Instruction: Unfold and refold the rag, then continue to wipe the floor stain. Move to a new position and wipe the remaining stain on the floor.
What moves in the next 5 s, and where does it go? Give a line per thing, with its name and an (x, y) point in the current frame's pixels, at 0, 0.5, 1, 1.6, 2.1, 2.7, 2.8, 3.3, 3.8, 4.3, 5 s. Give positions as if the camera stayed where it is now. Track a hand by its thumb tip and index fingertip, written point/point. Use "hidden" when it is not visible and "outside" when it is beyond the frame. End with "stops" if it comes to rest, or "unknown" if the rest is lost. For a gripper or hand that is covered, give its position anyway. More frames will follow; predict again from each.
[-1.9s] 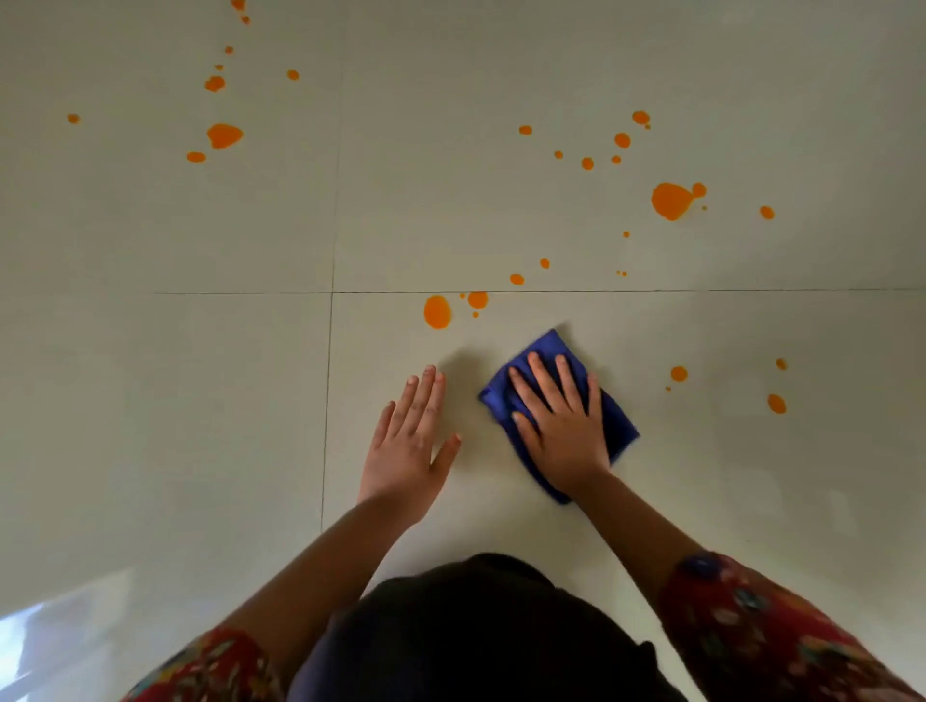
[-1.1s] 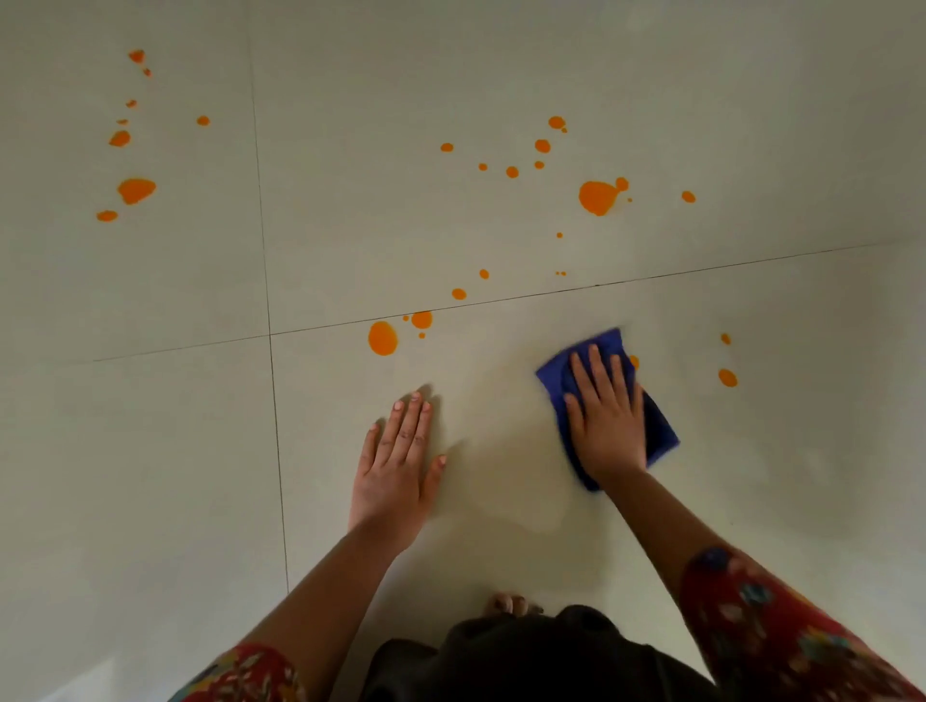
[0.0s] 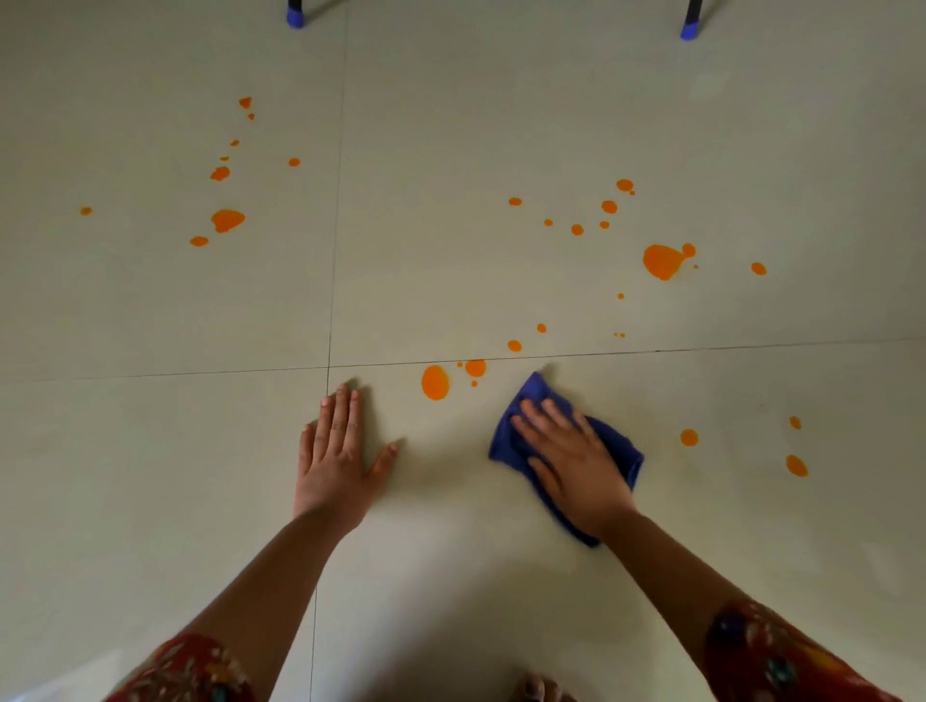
blue cleaning rag: (564, 456) (621, 387) (573, 344) (543, 355) (549, 370) (534, 434) (484, 514) (523, 530) (477, 486) (550, 438) (783, 382)
left hand: (390, 442)/(350, 390) (392, 442)/(351, 394) (390, 441)/(350, 393) (367, 441)/(350, 395) (358, 436)/(347, 390) (380, 496)/(375, 444) (382, 497)/(376, 444) (415, 497)/(411, 444) (396, 475)/(415, 436) (391, 413)/(404, 407) (489, 383)/(501, 387)
right hand: (534, 453)/(521, 414) (587, 372)/(600, 342) (539, 330)/(547, 298) (501, 349)/(508, 321) (508, 362)/(517, 329) (491, 434)/(491, 391) (454, 544)/(429, 499) (490, 551)/(467, 503) (435, 487)/(425, 453) (588, 379)/(548, 379) (800, 378)/(788, 381)

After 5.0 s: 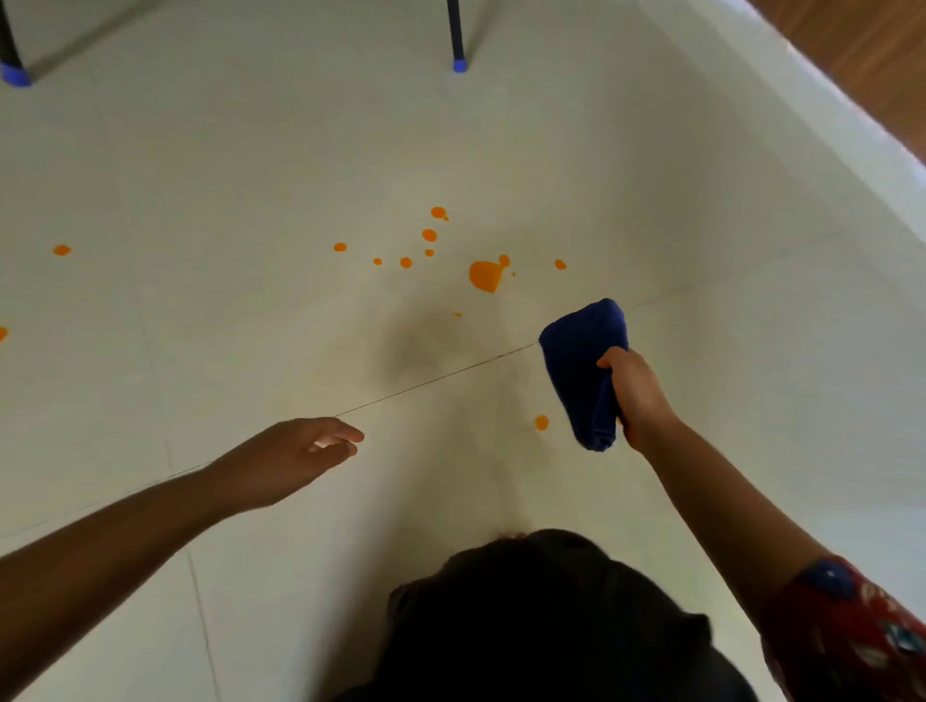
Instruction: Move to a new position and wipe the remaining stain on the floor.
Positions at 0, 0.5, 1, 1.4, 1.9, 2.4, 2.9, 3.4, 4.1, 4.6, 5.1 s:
blue cleaning rag: (586, 369) (552, 414) (540, 421) (590, 381) (579, 370) (558, 385) (559, 354) (584, 334) (573, 268) (541, 313) (517, 367)
left hand: (351, 447)/(366, 444) (451, 415)/(448, 388) (488, 423)/(466, 375) (487, 420)/(467, 374) (482, 417)/(464, 378) (484, 402)/(467, 378) (459, 336)/(443, 297) (445, 324)/(409, 284) (444, 326)/(409, 285) (444, 325)/(408, 285) (427, 332)/(409, 289)
right hand: (595, 364)/(589, 367) (509, 416)/(511, 379) (510, 424)/(512, 387) (563, 368)/(574, 341) (546, 360)/(553, 330) (527, 392)/(521, 358) (526, 356)/(535, 318) (560, 330)/(554, 306) (548, 253)/(556, 234) (518, 319)/(509, 291) (490, 384)/(476, 347)

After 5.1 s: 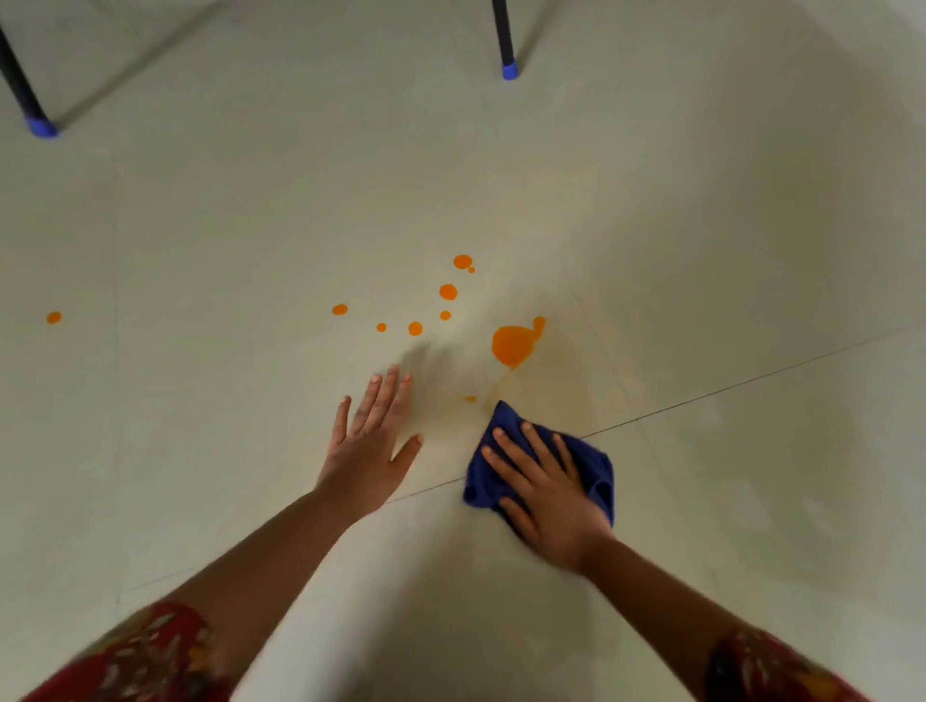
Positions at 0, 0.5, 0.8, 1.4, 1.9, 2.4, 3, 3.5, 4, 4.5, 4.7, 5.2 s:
blue cleaning rag: (538, 478) (493, 470) (375, 526) (138, 504) (84, 461) (38, 421) (27, 464) (17, 489) (12, 412) outside outside outside
left hand: (420, 431)/(404, 373) (249, 552)/(280, 451) (203, 591)/(219, 503) (61, 530)/(76, 491) outside outside outside outside outside outside outside outside
right hand: (501, 496)/(488, 445) (452, 483)/(436, 440) (326, 539)/(313, 502) (140, 451)/(118, 463) (24, 473)/(15, 428) outside outside outside outside outside outside outside

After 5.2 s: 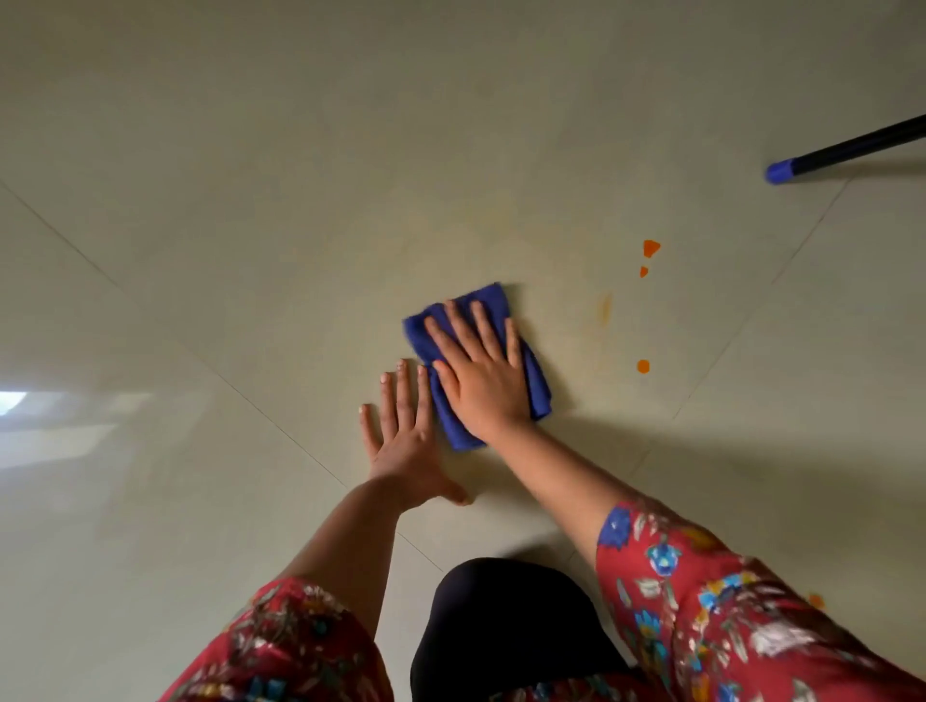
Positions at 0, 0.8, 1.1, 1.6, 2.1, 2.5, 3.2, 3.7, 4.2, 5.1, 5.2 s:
blue cleaning rag: (476, 365) (615, 422) (668, 378) (665, 353) (623, 305) (649, 228) (580, 367) (651, 344) (581, 299) (487, 426) (566, 436)
left hand: (478, 506)/(418, 366) (523, 442)/(475, 318) (557, 428)/(490, 303) (558, 433)/(493, 306) (556, 430)/(491, 301) (557, 429)/(491, 302) (559, 428)/(491, 303) (558, 426)/(492, 300) (489, 443)/(415, 323) (450, 481)/(380, 351) (448, 482)/(378, 351)
right hand: (440, 362)/(439, 320) (587, 396)/(612, 364) (642, 352)/(666, 323) (640, 331)/(652, 299) (596, 293)/(599, 258) (610, 213)/(632, 177) (545, 356)/(543, 316) (620, 330)/(624, 293) (551, 285)/(559, 250) (458, 418)/(455, 375) (537, 421)/(537, 381)

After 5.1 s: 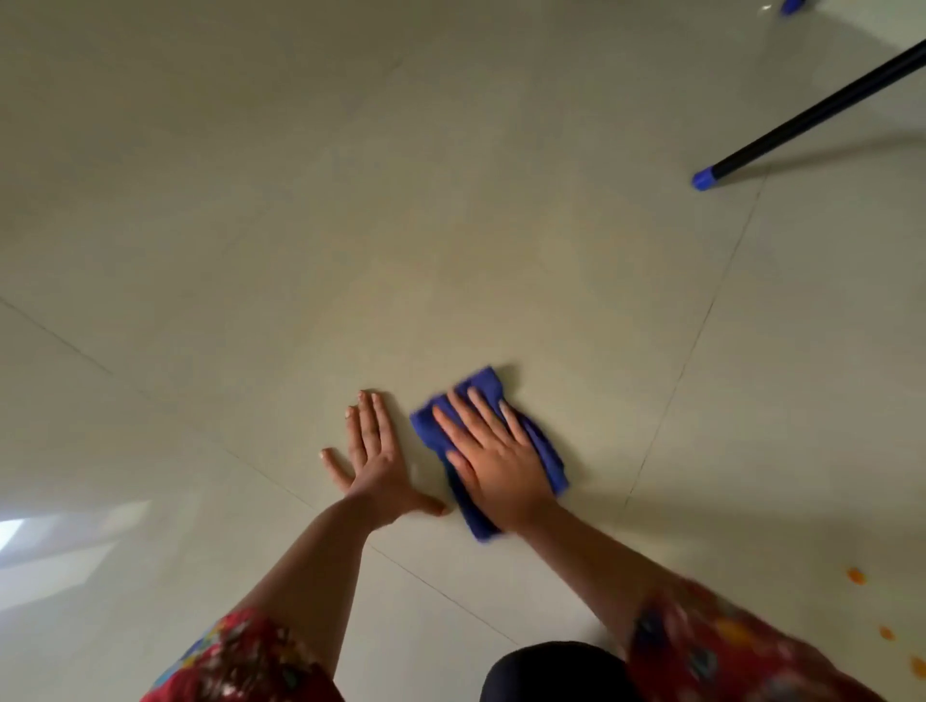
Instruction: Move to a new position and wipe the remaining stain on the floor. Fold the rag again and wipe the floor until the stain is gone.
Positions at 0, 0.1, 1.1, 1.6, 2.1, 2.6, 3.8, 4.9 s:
blue cleaning rag: (488, 450) (566, 447) (676, 445) (730, 430) (705, 453) (706, 617) outside outside
left hand: (459, 511)/(372, 395) (458, 513)/(370, 393) (596, 532)/(541, 423) (660, 612)/(594, 466) (652, 608)/(595, 467) (686, 669)/(696, 625) outside outside
right hand: (458, 447)/(448, 406) (535, 438)/(528, 398) (645, 430)/(645, 392) (704, 412)/(707, 375) (673, 441)/(674, 401) (738, 646)/(761, 608) outside outside

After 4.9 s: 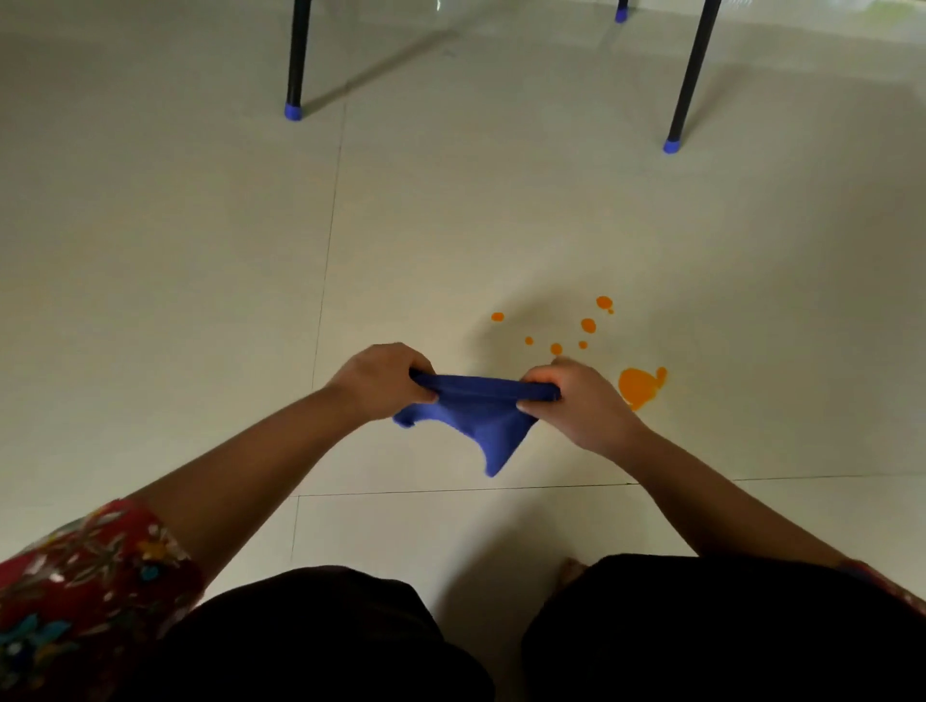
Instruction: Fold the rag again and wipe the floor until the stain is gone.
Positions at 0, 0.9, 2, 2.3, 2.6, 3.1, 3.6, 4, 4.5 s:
blue cleaning rag: (480, 410) (541, 354) (484, 339) (511, 294) (540, 299) (635, 280) (566, 348) (558, 331) (692, 319)
left hand: (434, 396)/(434, 394) (515, 404)/(485, 371) (438, 376)/(421, 344) (441, 368)/(425, 340) (477, 359)/(448, 322) (542, 387)/(487, 314) (546, 392)/(484, 316) (544, 394)/(485, 317) (533, 370)/(486, 318)
right hand: (523, 404)/(515, 399) (540, 308)/(531, 273) (459, 336)/(450, 307) (485, 280)/(482, 257) (514, 287)/(511, 266) (610, 268)/(613, 248) (541, 348)/(528, 320) (533, 327)/(526, 303) (674, 298)/(693, 282)

